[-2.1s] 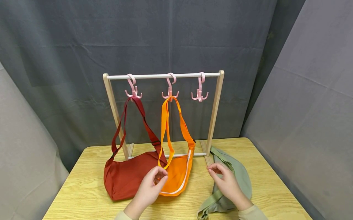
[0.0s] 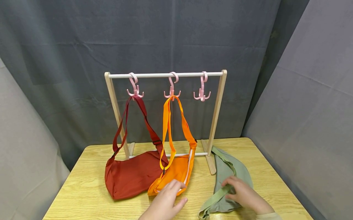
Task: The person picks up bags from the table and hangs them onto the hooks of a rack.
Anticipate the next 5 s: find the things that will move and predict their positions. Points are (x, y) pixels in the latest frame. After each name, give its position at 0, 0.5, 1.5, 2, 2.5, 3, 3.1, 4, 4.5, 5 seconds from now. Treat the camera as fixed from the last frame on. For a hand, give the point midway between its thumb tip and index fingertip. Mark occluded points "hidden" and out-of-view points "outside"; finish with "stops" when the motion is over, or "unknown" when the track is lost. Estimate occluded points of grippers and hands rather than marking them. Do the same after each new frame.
left hand: (193, 191) (195, 192) (195, 193) (196, 194) (196, 196) (198, 197) (199, 197) (203, 191) (208, 192) (210, 193)
right hand: (226, 190) (227, 192) (225, 189) (226, 189) (227, 191) (222, 188) (221, 188) (210, 184) stops

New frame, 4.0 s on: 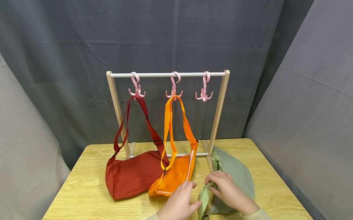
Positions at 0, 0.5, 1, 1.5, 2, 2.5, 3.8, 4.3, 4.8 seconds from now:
sage green shoulder bag: (234, 177) (235, 178) (235, 178) (235, 179) (235, 179) (235, 179) (226, 193) stops
left hand: (204, 192) (210, 193) (211, 194) (209, 193) (209, 194) (209, 196) (206, 178) (205, 174) (204, 169)
right hand: (211, 185) (210, 184) (211, 184) (211, 186) (211, 187) (212, 185) (214, 170) (217, 165) (219, 160)

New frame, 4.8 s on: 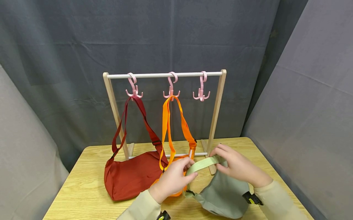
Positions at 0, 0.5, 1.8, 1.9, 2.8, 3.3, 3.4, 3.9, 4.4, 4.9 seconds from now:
sage green shoulder bag: (224, 193) (222, 193) (216, 193) (216, 193) (210, 191) (207, 192) (207, 192) (204, 193) (205, 193) (208, 192)
left hand: (202, 169) (200, 163) (193, 151) (193, 150) (192, 146) (195, 148) (196, 148) (194, 145) (194, 142) (192, 138)
right hand: (218, 160) (220, 155) (224, 138) (224, 137) (225, 133) (222, 136) (221, 137) (217, 142) (217, 137) (218, 133)

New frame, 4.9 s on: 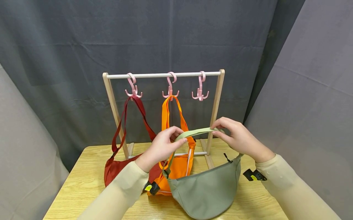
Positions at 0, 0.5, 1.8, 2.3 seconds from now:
sage green shoulder bag: (207, 190) (201, 187) (196, 174) (195, 168)
left hand: (191, 137) (192, 132) (192, 113) (192, 109)
right hand: (216, 132) (218, 121) (218, 103) (216, 97)

